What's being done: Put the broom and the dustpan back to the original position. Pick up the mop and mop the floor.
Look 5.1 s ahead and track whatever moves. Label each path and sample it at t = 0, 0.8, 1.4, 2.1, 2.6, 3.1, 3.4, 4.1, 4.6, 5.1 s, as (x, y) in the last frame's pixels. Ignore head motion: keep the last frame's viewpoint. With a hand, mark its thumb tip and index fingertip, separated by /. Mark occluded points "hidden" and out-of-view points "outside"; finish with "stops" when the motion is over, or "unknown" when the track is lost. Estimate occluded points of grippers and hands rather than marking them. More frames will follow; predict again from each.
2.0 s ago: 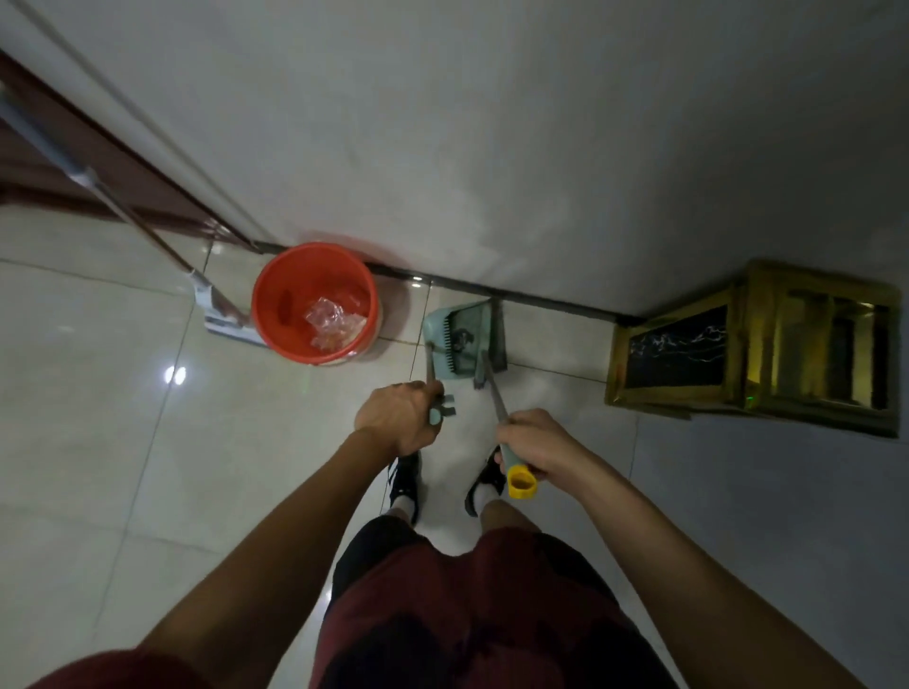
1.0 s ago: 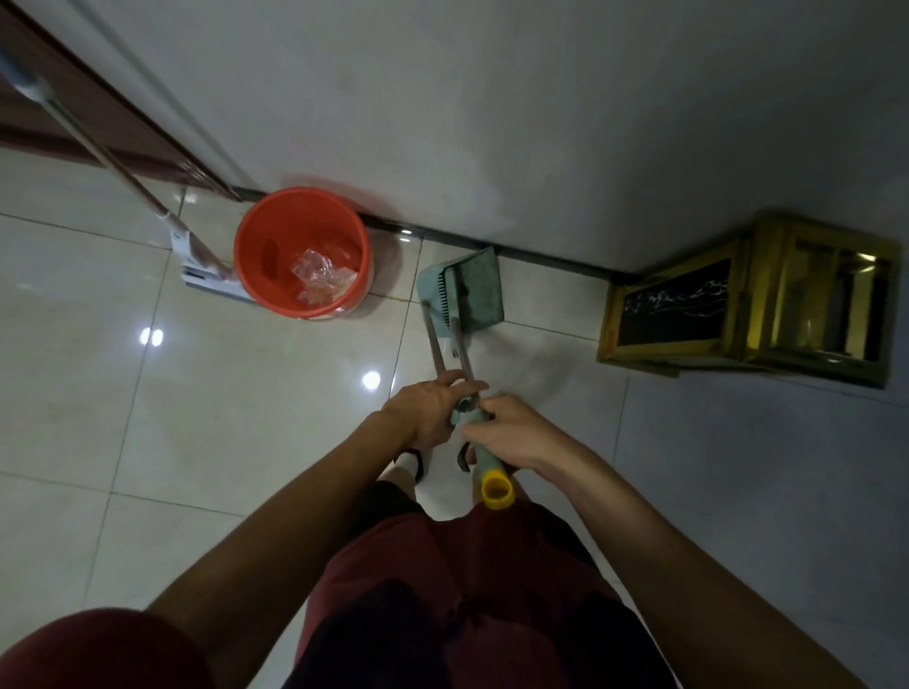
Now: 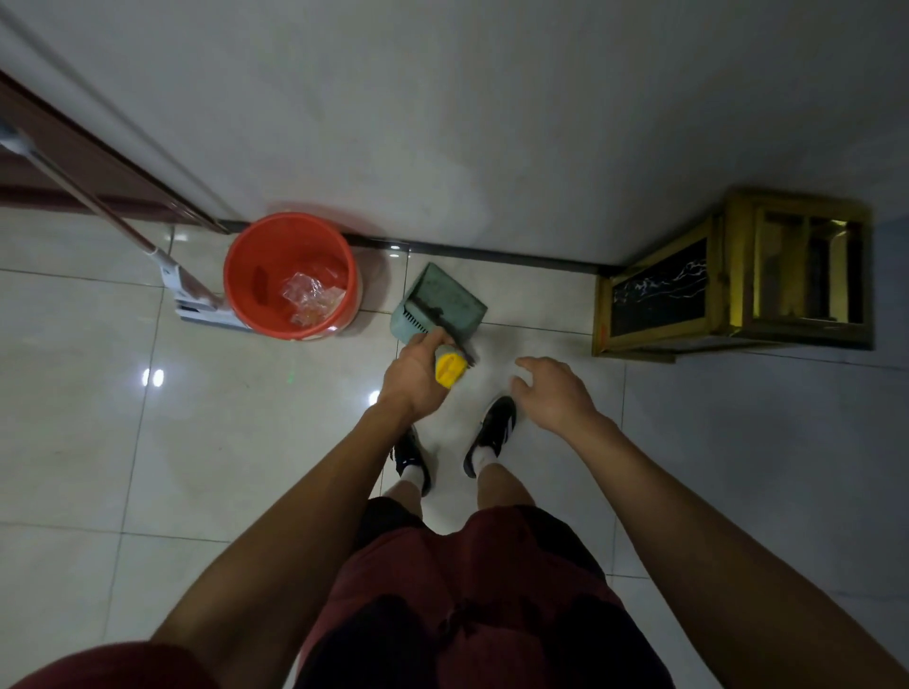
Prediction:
green broom with yellow tip: (440, 338) (444, 284) (450, 302) stops
green long-handled dustpan: (436, 308) (464, 299) (451, 304) stops
white sponge mop with metal handle: (71, 188) (71, 188) (71, 188) (71, 188) (71, 188) (71, 188) (71, 188) outside outside outside
left hand: (446, 376)/(452, 350) (478, 288)/(468, 275) (432, 303)/(429, 286) (64, 461)/(72, 436) outside outside outside outside outside outside/(23, 521)
right hand: (512, 374)/(520, 357) (553, 333)/(554, 326) (502, 316)/(492, 300) (135, 389)/(177, 373) (28, 270)/(41, 264) outside outside outside outside outside

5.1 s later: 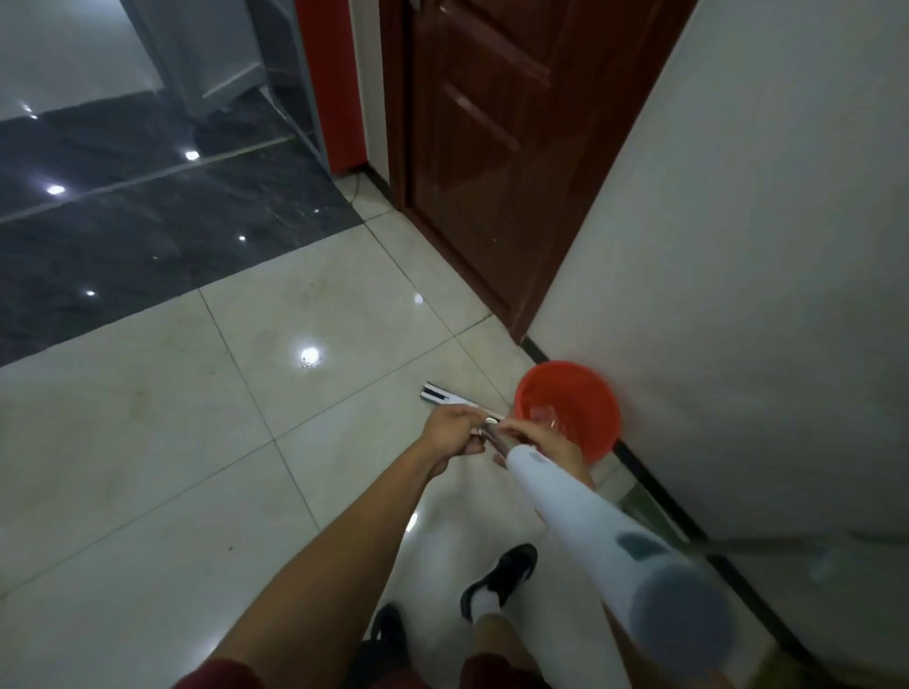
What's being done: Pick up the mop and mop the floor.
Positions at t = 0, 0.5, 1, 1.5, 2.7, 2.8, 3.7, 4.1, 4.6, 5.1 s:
white sponge mop with metal handle: (490, 433) (523, 549) (528, 621) (507, 628) (215, 612) (189, 604) (114, 492) (38, 488) outside outside
left hand: (481, 424)/(488, 428) (521, 554)/(524, 541) (547, 602)/(514, 588) (528, 617)/(513, 617) (186, 604)/(180, 617) (158, 595)/(154, 609) (83, 467)/(91, 477) outside outside outside
right hand: (502, 460)/(487, 430) (571, 620)/(555, 607) outside outside outside outside/(166, 678) (76, 487)/(82, 486) outside outside outside

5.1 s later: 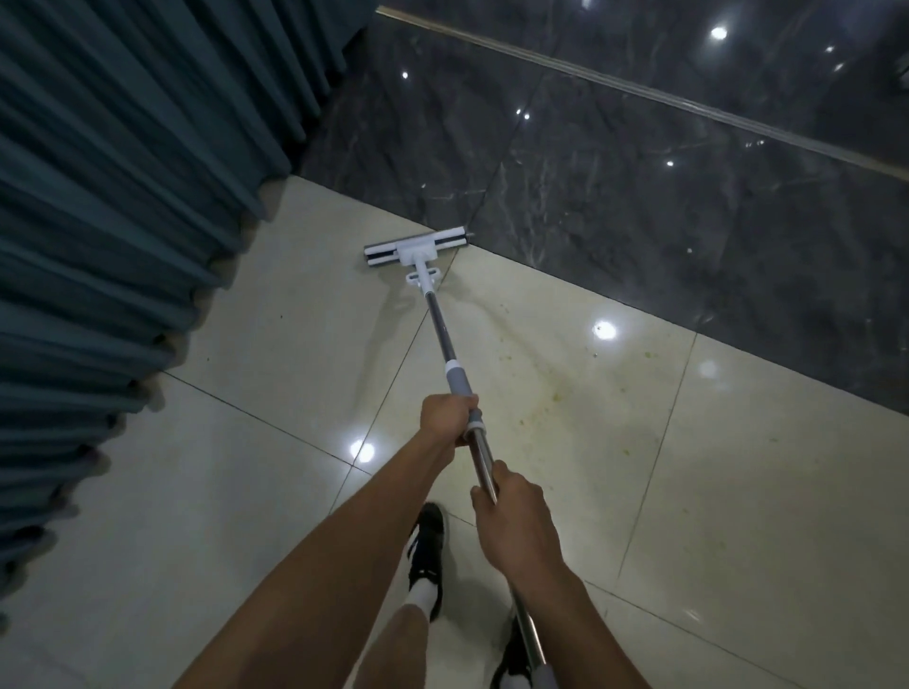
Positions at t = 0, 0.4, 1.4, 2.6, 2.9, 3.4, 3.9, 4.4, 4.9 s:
white sponge mop with metal handle: (472, 418) (426, 303) (466, 541) (352, 581) (345, 592) outside outside outside outside
left hand: (475, 403)/(474, 411) (434, 293)/(429, 298) (473, 506)/(461, 491) (365, 544)/(365, 535) (359, 550)/(361, 536) outside outside outside outside
right hand: (476, 483)/(483, 481) (423, 341)/(430, 346) (484, 654)/(490, 609) outside/(362, 647) outside/(356, 658) outside outside outside outside

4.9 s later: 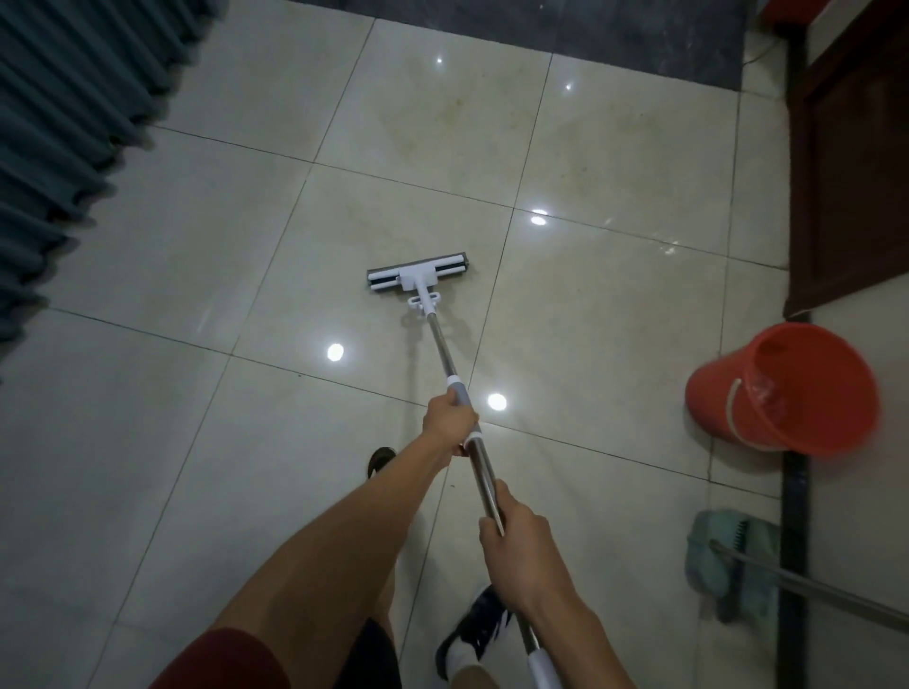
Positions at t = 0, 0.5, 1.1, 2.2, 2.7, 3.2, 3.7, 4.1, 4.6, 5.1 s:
white sponge mop with metal handle: (472, 433) (477, 421) (415, 250) outside outside outside outside (466, 53) (436, 145) (426, 279)
left hand: (464, 405)/(469, 403) (477, 404)/(461, 385) (424, 245)/(419, 243) (401, 8)/(401, 16) outside outside (447, 3)/(446, 14) (471, 63)/(469, 70) (446, 157)/(446, 152) (440, 283)/(438, 282)
right hand: (487, 515)/(496, 474) (490, 485)/(502, 452) (408, 272)/(423, 261) outside outside outside outside (473, 49)/(469, 58) (428, 154)/(428, 156) (412, 310)/(407, 297)

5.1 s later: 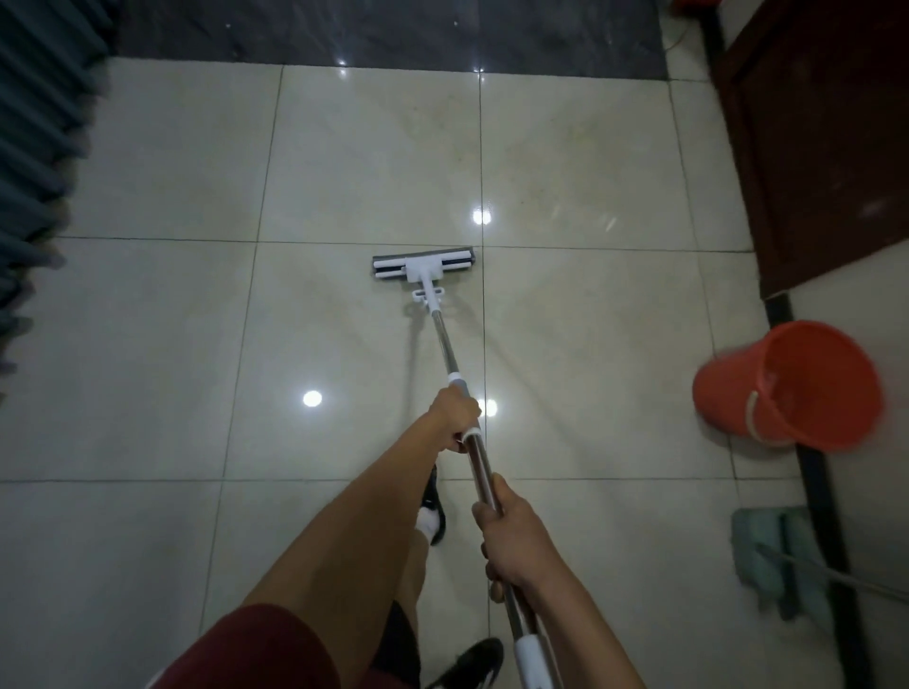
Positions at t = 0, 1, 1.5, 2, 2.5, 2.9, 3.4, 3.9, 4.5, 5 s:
white sponge mop with metal handle: (470, 430) (533, 551) (486, 362) (472, 226) (473, 92) (439, 11) outside (457, 32) (521, 183) (478, 307)
left hand: (475, 414)/(473, 414) (527, 510)/(521, 493) (491, 348)/(484, 346) (476, 226)/(472, 227) (476, 95)/(466, 105) (441, 21)/(438, 26) outside (463, 41)/(457, 41) (522, 183)/(523, 175) (488, 305)/(483, 303)
right hand: (481, 498)/(469, 480) (552, 675)/(546, 598) (494, 407)/(499, 380) (479, 244)/(482, 227) (485, 89)/(485, 84) (443, 5)/(444, 8) outside (458, 34)/(464, 35) (526, 200)/(535, 192) (469, 343)/(484, 328)

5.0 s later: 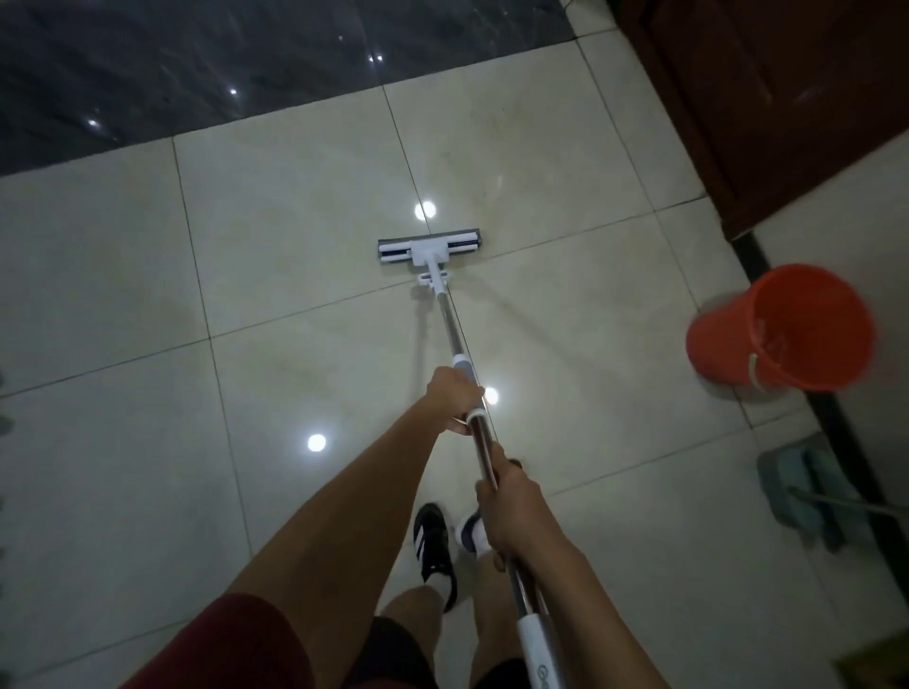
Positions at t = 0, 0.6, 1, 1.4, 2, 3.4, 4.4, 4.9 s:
white sponge mop with metal handle: (474, 412) (532, 617) (551, 647) (525, 512) (529, 301) outside (615, 137) (611, 217)
left hand: (482, 395)/(476, 396) (525, 567)/(518, 560) (541, 588)/(526, 570) (523, 471)/(504, 451) (527, 287)/(520, 290) outside (611, 141)/(601, 148) (608, 218)/(595, 225)
right hand: (482, 476)/(490, 441) outside/(546, 680) outside (540, 603)/(540, 560) (538, 332)/(539, 313) outside (637, 139)/(636, 134) (629, 231)/(633, 222)

